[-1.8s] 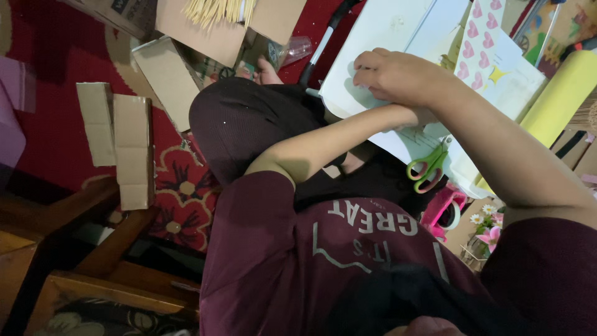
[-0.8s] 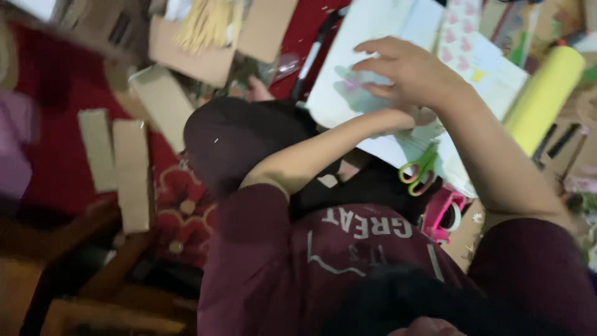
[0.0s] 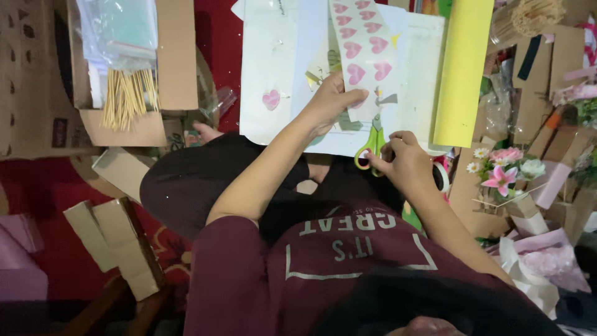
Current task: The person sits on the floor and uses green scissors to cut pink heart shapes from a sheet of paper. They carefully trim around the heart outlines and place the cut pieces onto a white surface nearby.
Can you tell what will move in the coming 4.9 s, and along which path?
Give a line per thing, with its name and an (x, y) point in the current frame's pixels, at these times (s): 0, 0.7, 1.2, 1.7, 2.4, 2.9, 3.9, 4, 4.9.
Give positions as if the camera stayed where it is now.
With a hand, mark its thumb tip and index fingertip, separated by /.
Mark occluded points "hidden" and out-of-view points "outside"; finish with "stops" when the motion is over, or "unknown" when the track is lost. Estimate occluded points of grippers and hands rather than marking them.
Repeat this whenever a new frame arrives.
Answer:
green-handled scissors: (375, 138) (408, 143) (419, 161) (399, 155) (386, 131) (386, 128) stops
white sheet with pink hearts: (363, 47) (355, 49) (355, 60) (345, 59) (342, 64) (336, 63) (335, 64) (335, 64) (340, 62)
left hand: (363, 94)/(363, 84) (360, 73)/(357, 69) (369, 71)/(361, 61) (367, 77)/(356, 65) (374, 86)/(360, 70) (370, 84)/(357, 72) (367, 87)/(355, 77) (367, 86)/(355, 76) (373, 87)/(360, 71)
right hand: (369, 156)/(387, 157) (406, 165)/(405, 165) (431, 198)/(410, 185) (416, 191)/(389, 174) (396, 161)/(369, 151) (388, 159)/(367, 152) (383, 158)/(369, 153) (383, 159)/(370, 154) (389, 155)/(373, 154)

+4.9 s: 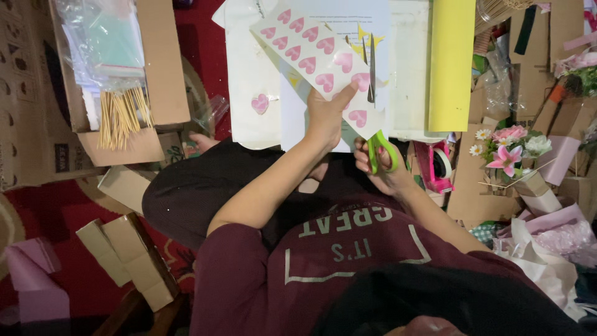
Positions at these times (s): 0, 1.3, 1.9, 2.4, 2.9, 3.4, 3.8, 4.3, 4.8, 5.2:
green-handled scissors: (374, 121) (374, 123) (392, 62) (436, 76) (390, 144) (371, 123) (371, 123) (374, 121) stops
white sheet with pink hearts: (320, 60) (323, 60) (360, 55) (357, 57) (360, 66) (362, 63) stops
left hand: (355, 82)/(341, 67) (351, 87)/(338, 74) (354, 105)/(341, 51) (349, 93)/(354, 65) (346, 94)/(354, 55) (352, 95)/(345, 49) (354, 96)/(346, 51) (356, 95)/(346, 53) (354, 96)/(351, 53) (353, 98)/(349, 49)
right hand: (378, 149)/(363, 148) (375, 146)/(364, 146) (372, 96)/(379, 106) (398, 109)/(404, 103) (395, 157)/(374, 167) (383, 166)/(360, 155) (382, 165)/(358, 154) (386, 161)/(365, 157) (389, 163)/(368, 157) (390, 166)/(372, 162)

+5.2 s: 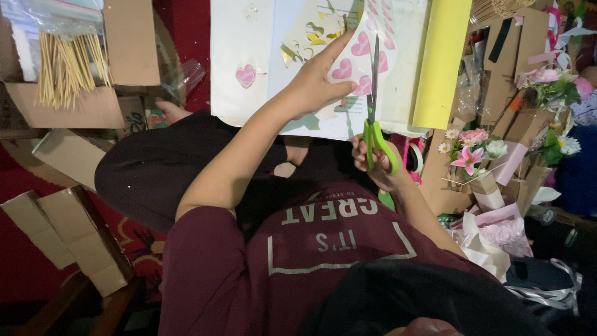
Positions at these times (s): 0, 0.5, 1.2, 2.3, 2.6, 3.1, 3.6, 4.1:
green-handled scissors: (371, 114) (374, 119) (373, 127) (382, 111) (380, 102) (373, 100) (373, 103) (372, 113)
white sheet with pink hearts: (368, 50) (370, 53) (369, 60) (373, 61) (377, 46) (362, 53) (354, 57) (356, 65)
left hand: (352, 84)/(354, 29) (351, 87)/(354, 32) (345, 93)/(359, 38) (297, 25)/(322, 23) (363, 85)/(356, 94) (376, 69)/(357, 62) (364, 74)/(358, 75) (359, 81)/(358, 77)
right hand: (382, 160)/(362, 153) (384, 161)/(365, 156) (388, 166)/(371, 162) (391, 151)/(369, 148) (374, 146)/(360, 138) (378, 145)/(355, 139) (385, 152)/(361, 145) (387, 158)/(366, 152)

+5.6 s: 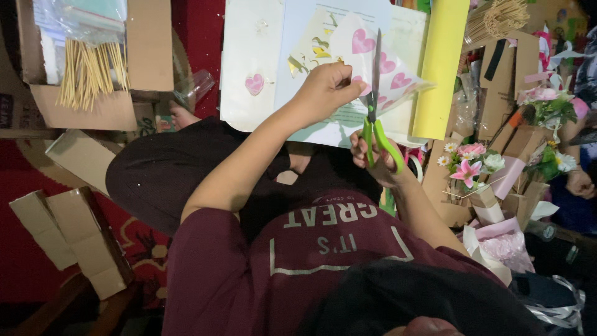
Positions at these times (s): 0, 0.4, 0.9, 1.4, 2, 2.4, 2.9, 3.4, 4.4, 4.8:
white sheet with pink hearts: (381, 67) (380, 69) (396, 67) (393, 74) (397, 82) (396, 88) (395, 91) (393, 90) (405, 86) (399, 77)
left hand: (357, 83)/(347, 95) (357, 88)/(347, 96) (371, 85)/(366, 92) (365, 86)/(359, 93) (363, 84)/(349, 99) (361, 89)/(351, 105) (360, 90)/(347, 104) (359, 92)/(348, 107) (374, 89)/(366, 98) (367, 87)/(361, 96)

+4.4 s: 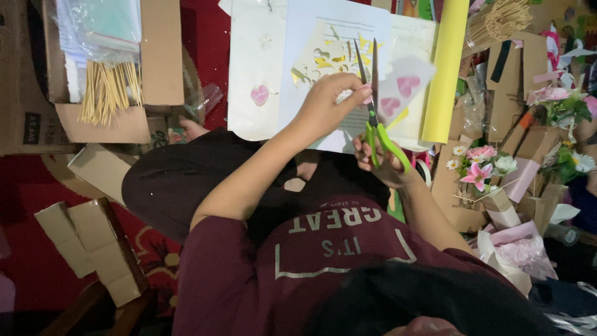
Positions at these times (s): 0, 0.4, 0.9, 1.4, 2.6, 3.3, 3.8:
green-handled scissors: (373, 119) (373, 115) (370, 123) (378, 115) (376, 113) (369, 115) (360, 112)
white sheet with pink hearts: (401, 89) (396, 81) (388, 72) (390, 77) (390, 77) (385, 77) (381, 83)
left hand: (371, 93)/(364, 102) (365, 91)/(360, 101) (354, 75)/(354, 80) (367, 95)/(368, 91) (363, 93)/(363, 92) (374, 97)/(357, 77) (367, 88)/(358, 76)
right hand: (392, 160)/(368, 154) (391, 158)/(366, 151) (390, 160)/(358, 158) (403, 160)/(363, 152) (388, 151)/(367, 152) (374, 153)/(359, 150) (376, 153)/(368, 155)

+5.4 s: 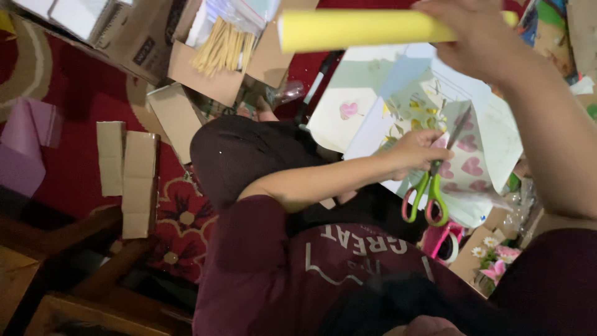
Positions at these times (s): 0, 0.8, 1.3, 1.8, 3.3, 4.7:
green-handled scissors: (435, 170) (434, 166) (435, 161) (441, 146) (458, 175) (464, 165)
white sheet with pink hearts: (465, 157) (468, 161) (470, 151) (473, 136) (504, 141) (509, 148)
yellow paper roll: (392, 29) (338, 50) stops
left hand: (452, 155)/(446, 138) (447, 152)/(446, 135) (449, 142)/(437, 121) (453, 126)/(446, 111) (474, 127)/(469, 129) (470, 140)/(459, 140)
right hand: (434, 41)/(407, 10) (364, 76)/(351, 16) unknown

